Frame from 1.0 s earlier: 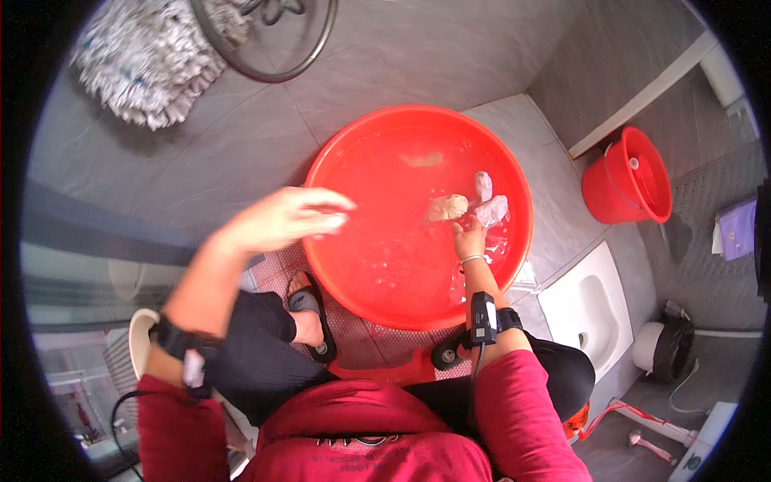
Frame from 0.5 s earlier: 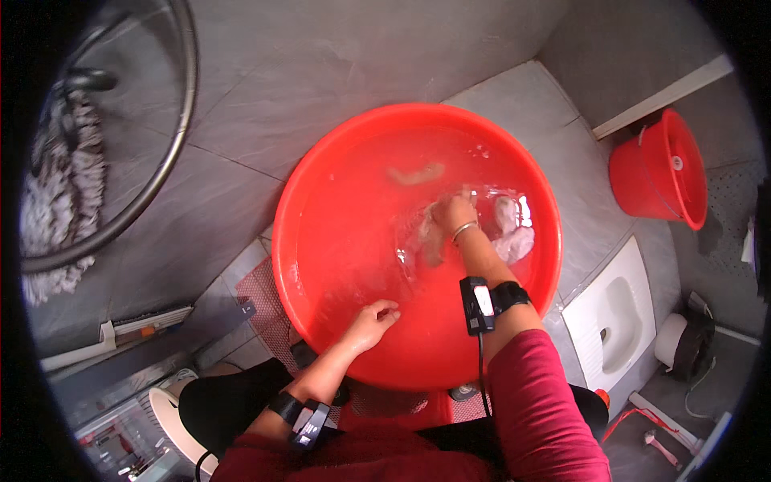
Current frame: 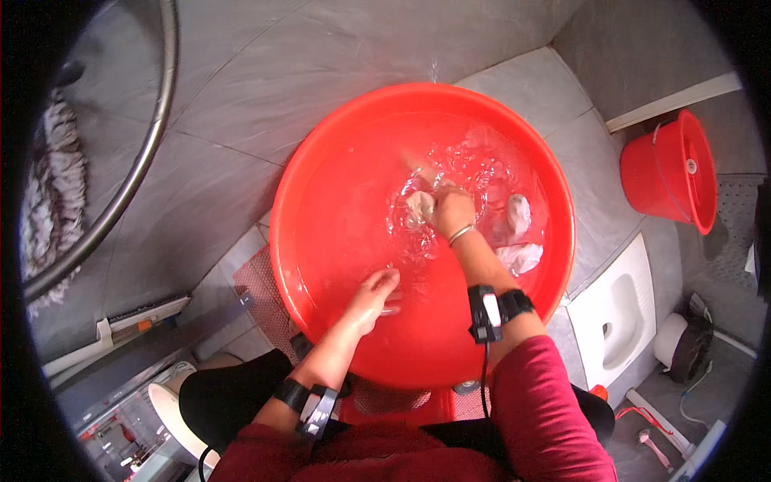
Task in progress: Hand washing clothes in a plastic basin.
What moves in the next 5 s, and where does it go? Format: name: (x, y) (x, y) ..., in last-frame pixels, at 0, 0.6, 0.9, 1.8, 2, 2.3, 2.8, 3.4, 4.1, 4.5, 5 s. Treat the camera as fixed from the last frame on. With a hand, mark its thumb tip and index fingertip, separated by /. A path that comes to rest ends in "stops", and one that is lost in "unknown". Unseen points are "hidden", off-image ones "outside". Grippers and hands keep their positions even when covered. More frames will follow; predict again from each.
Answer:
beige sock: (419, 208) hidden hidden (402, 288) (385, 300) (379, 304) (379, 298) (403, 295) (408, 296) (368, 276) (378, 265)
pale lilac sock: (519, 258) (519, 258) (519, 258) (519, 258) (469, 288) (481, 283) (473, 292) (438, 327) (428, 330) (375, 329) (386, 333)
pale lilac sock: (518, 214) (518, 214) (518, 214) (518, 214) (518, 214) (521, 235) (452, 260) hidden hidden hidden hidden
left hand: (392, 272)/(394, 271) (387, 255)/(395, 258) (337, 257)/(346, 270) (412, 264)/(412, 258) (386, 271)/(380, 262) (384, 284)/(385, 264) (386, 290)/(379, 264) (400, 280)/(409, 258) (408, 289)/(407, 275) (379, 241)/(405, 246) (385, 236)/(401, 235)
right hand: (418, 202)/(430, 198) (368, 251)/(382, 259) (336, 284)/(352, 285) (423, 251)/(429, 246) (499, 258)/(518, 249) (508, 225)/(534, 211) (424, 270)/(434, 261) (418, 279)/(417, 270) (423, 285)/(424, 275) (361, 280)/(361, 275) (382, 238)/(398, 242)

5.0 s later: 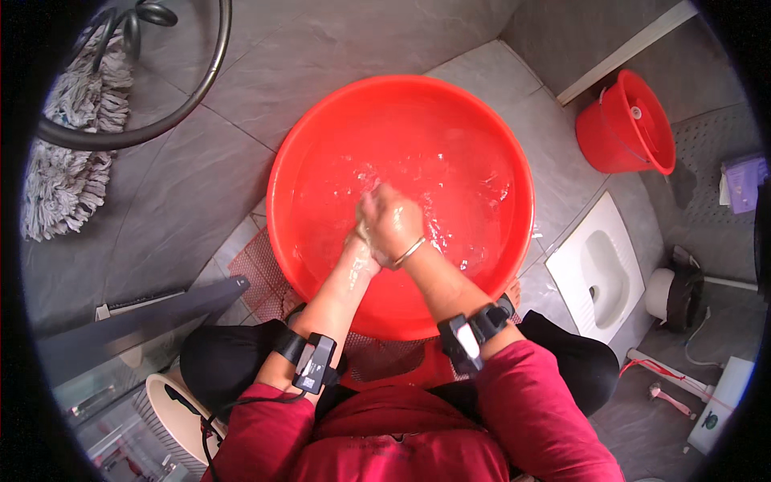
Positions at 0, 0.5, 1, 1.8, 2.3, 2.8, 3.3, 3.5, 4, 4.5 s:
beige sock: (363, 227) (393, 252) (372, 190) (362, 168) (354, 165) (360, 160) (369, 153) hidden hidden hidden
pale lilac sock: (371, 242) (380, 226) (391, 205) (387, 253) (362, 215) (377, 225) (399, 239) (379, 211) (379, 199) hidden
left hand: (366, 201)/(381, 203) (378, 263)/(364, 235) (397, 212)/(397, 180) (362, 156)/(377, 104) (378, 138)/(386, 124) (376, 152)/(383, 136) (400, 154)/(398, 88) (397, 139)/(394, 91) (380, 141)/(378, 105) (419, 156)/(382, 113)
right hand: (363, 196)/(377, 201) (416, 233)/(424, 236) (388, 140)/(394, 167) (338, 209)/(320, 197) (323, 216)/(334, 209) (349, 219)/(358, 210) (338, 254)/(341, 252) (332, 236)/(342, 230) (349, 214)/(358, 217) (362, 204)/(370, 195)

